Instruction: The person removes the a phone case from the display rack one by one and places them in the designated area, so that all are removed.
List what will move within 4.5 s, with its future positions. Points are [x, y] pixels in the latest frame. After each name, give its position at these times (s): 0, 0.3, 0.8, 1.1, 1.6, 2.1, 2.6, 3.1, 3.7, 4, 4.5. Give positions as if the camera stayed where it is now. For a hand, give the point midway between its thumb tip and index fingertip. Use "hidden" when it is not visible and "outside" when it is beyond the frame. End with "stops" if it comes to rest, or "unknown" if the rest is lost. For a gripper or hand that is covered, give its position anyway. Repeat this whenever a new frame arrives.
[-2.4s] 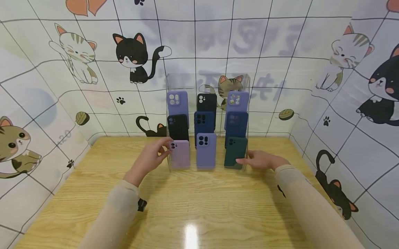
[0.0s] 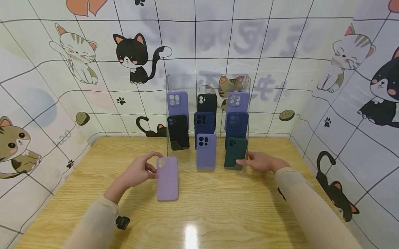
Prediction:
pink-lilac phone case: [168, 178] [167, 189] [169, 193] [170, 194] [167, 190] [166, 193] [166, 194] [165, 196] stops
left hand: [163, 166] [164, 176] [167, 181] [169, 181] [165, 180] [164, 182] [164, 183] [163, 185] [170, 166] [185, 149] [201, 140]

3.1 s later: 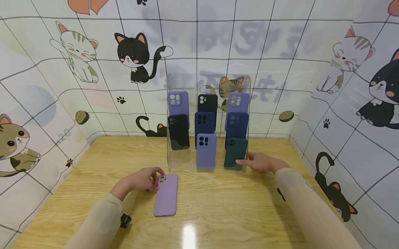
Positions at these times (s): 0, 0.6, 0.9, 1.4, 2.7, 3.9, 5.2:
periwinkle purple phone case: [206, 151] [206, 151] [206, 151] [206, 151] [207, 153] [206, 148] [195, 184]
left hand: [163, 184] [171, 165] [185, 148] [201, 140] [203, 146] [200, 140] [189, 171]

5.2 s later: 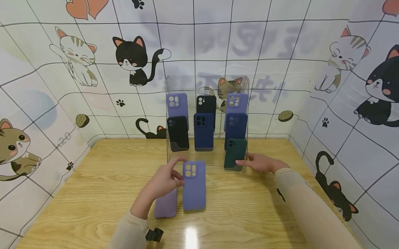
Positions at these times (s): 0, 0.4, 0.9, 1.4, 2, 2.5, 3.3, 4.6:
periwinkle purple phone case: [195, 185] [191, 192] [187, 191] [188, 196] [188, 197] [189, 200] [187, 199] [190, 212]
left hand: [189, 172] [186, 177] [182, 177] [183, 181] [185, 184] [186, 187] [184, 186] [221, 147]

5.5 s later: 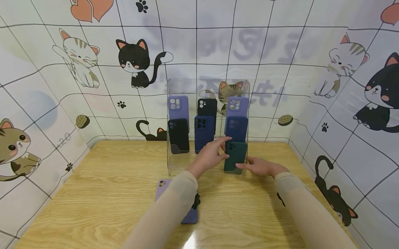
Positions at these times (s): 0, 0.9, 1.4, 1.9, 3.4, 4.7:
dark green phone case: [235, 157] [235, 158] [236, 158] [235, 159] [220, 147] [208, 193]
left hand: [234, 147] [233, 150] [234, 151] [233, 150] [213, 139] [203, 180]

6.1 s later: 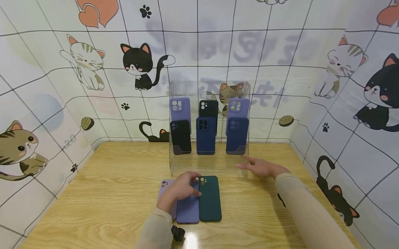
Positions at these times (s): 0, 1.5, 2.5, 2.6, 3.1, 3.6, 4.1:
navy blue phone case: [237, 136] [237, 136] [237, 136] [237, 136] [237, 136] [237, 136] [233, 128]
left hand: [204, 186] [212, 165] [232, 127] [233, 128] [232, 128] [233, 128] [228, 119]

